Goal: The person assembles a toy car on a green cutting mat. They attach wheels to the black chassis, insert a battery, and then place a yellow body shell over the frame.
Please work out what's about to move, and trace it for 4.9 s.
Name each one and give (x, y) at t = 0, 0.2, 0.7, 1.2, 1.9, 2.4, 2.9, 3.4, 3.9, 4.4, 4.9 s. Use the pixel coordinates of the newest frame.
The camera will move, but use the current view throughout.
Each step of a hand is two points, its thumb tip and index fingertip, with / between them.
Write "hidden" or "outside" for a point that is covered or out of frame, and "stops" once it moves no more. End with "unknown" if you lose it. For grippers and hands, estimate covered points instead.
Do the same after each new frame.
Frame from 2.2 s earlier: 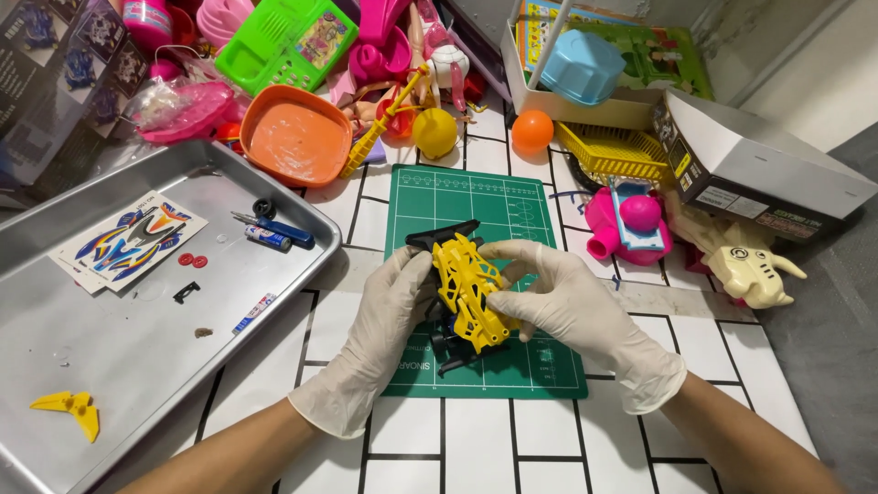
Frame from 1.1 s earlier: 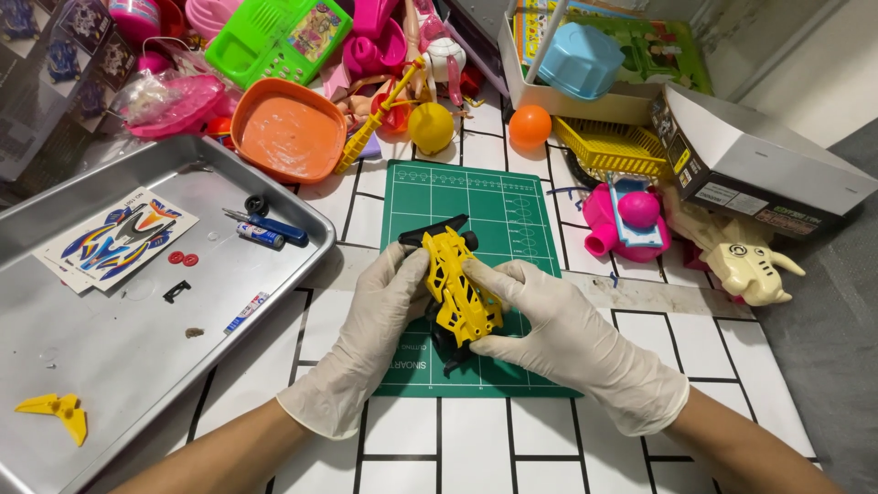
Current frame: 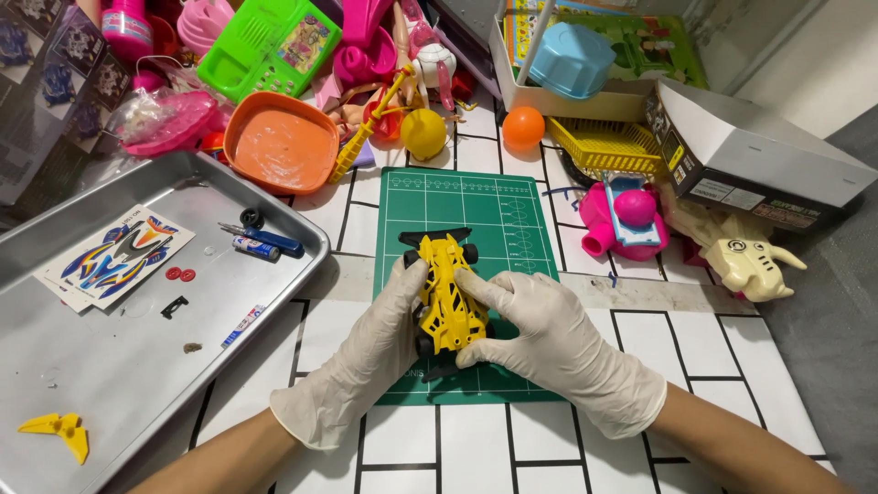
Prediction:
black toy car chassis with wheels: (436, 305) (435, 306) (433, 300) (432, 300) (433, 299) (432, 301) (433, 302) (438, 293) (436, 295) (434, 295) (408, 200)
yellow toy car body shell: (449, 294) (446, 295) (446, 290) (443, 290) (443, 290) (441, 293) (441, 293) (445, 286) (444, 285) (438, 284) (423, 224)
left hand: (425, 258)/(432, 244) (425, 261)/(429, 243) (427, 255)/(426, 241) (425, 253)/(434, 241) (421, 251)/(435, 248) (438, 270)/(438, 254) (438, 274)/(440, 255) (441, 279)/(458, 271) (451, 286)/(462, 271) (456, 298)/(455, 273) (399, 244)/(399, 247)
right hand: (460, 360)/(465, 272) (458, 361)/(462, 276) (463, 350)/(460, 272) (462, 345)/(458, 274) (460, 341)/(455, 278) (461, 337)/(451, 282) (462, 337)/(452, 282) (464, 337)/(456, 275) (465, 332)/(455, 274) (466, 336)/(453, 275) (357, 329)/(337, 322)

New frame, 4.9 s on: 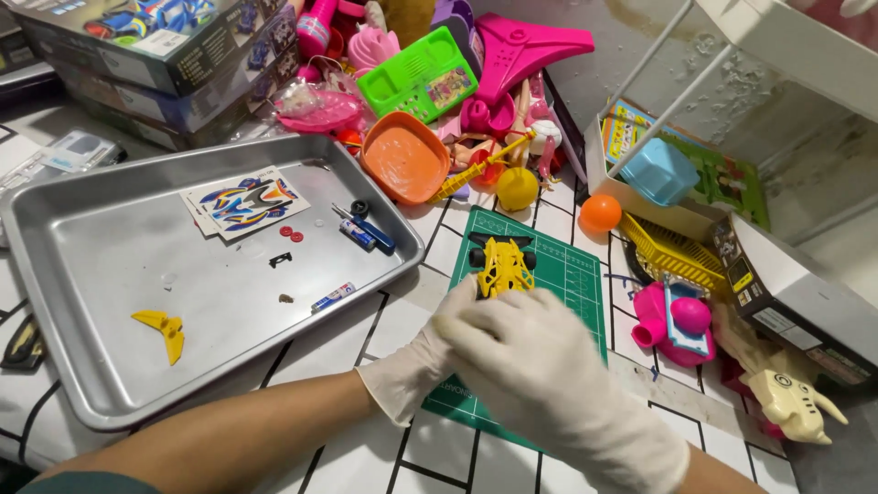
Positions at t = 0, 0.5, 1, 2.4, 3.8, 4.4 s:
black toy car chassis with wheels: (499, 244) (501, 274) (487, 297) (471, 296) (478, 297) (479, 300)
yellow toy car body shell: (505, 269) (510, 277) (495, 288) (484, 291) stops
left hand: (479, 279)/(476, 281) (469, 262)/(475, 263) (521, 294)/(516, 297) (513, 298)/(502, 290) (516, 311)/(492, 291) (517, 312)/(501, 292)
right hand: (458, 336)/(446, 325) (297, 257)/(298, 253) (562, 320)/(550, 310) (527, 339)/(541, 328) (526, 339)/(540, 335) (524, 341)/(542, 335)

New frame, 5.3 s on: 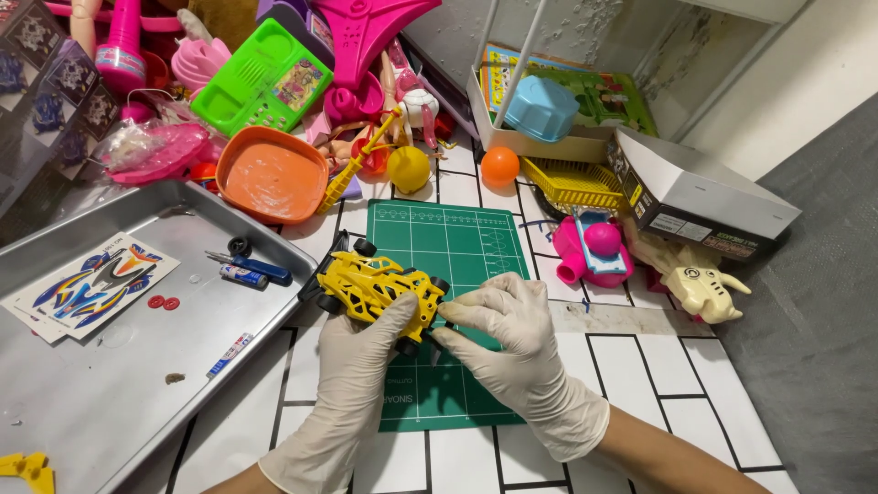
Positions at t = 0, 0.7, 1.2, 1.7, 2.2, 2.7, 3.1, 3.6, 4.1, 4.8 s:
black toy car chassis with wheels: (370, 298) (375, 292) (376, 293) (376, 292) (375, 290) (377, 290) (377, 289) (390, 293) (410, 293) (409, 291)
yellow toy car body shell: (379, 290) (382, 285) (383, 286) (383, 285) (382, 284) (384, 283) (384, 282) (397, 283) (418, 281) (417, 281)
yellow plastic spoiler wing: (27, 468) (27, 468) (27, 468) (27, 468) (27, 468) (27, 468) (27, 468) (27, 468) (27, 468) (40, 423)
left hand: (411, 296)/(398, 279) (411, 293)/(403, 279) (411, 295)/(403, 277) (412, 294)/(402, 274) (410, 291)/(398, 270) (413, 294)/(403, 273) (410, 293)/(395, 271) (419, 286)/(408, 279) stops
right hand: (430, 327)/(445, 316) (430, 327)/(449, 307) (430, 328)/(448, 313) (429, 327)/(448, 313) (427, 329)/(448, 306) (429, 326)/(447, 309) (425, 335)/(443, 307) (448, 310)/(452, 300) outside (85, 470)/(97, 425)

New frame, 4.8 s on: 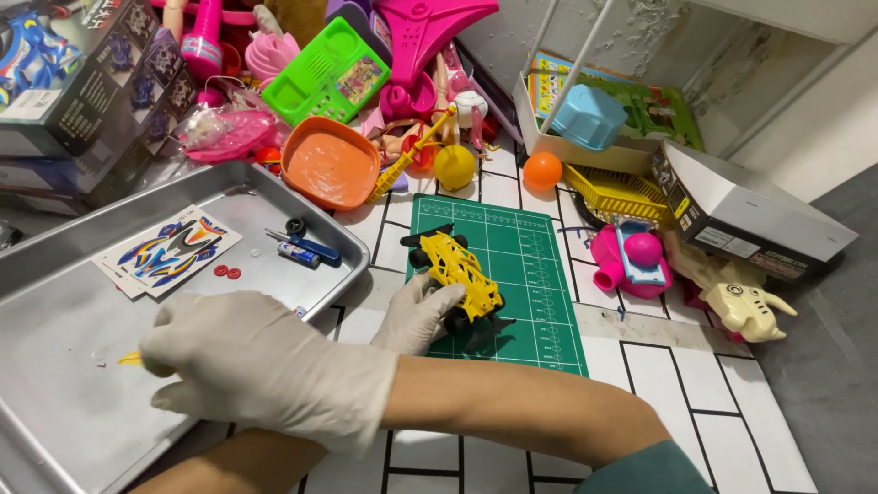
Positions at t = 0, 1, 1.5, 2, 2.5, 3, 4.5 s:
black toy car chassis with wheels: (451, 280) (477, 282) (478, 286) (480, 290) (482, 290) (481, 292) (478, 285)
yellow toy car body shell: (460, 272) (485, 271) stops
yellow plastic spoiler wing: (132, 360) (519, 316) (514, 322) (513, 308) (515, 309) (512, 309) (504, 318)
left hand: (460, 287)/(454, 271) (497, 289)/(485, 264) (495, 294)/(485, 266) (498, 287)/(482, 276) (498, 289)/(482, 278) (503, 288)/(487, 278) (510, 299)/(485, 282)
right hand: (165, 406)/(177, 367) (522, 322)/(535, 299) (512, 327)/(522, 313) (516, 314)/(528, 305) (513, 316)/(527, 303) (514, 315)/(525, 303) (505, 318)/(516, 319)

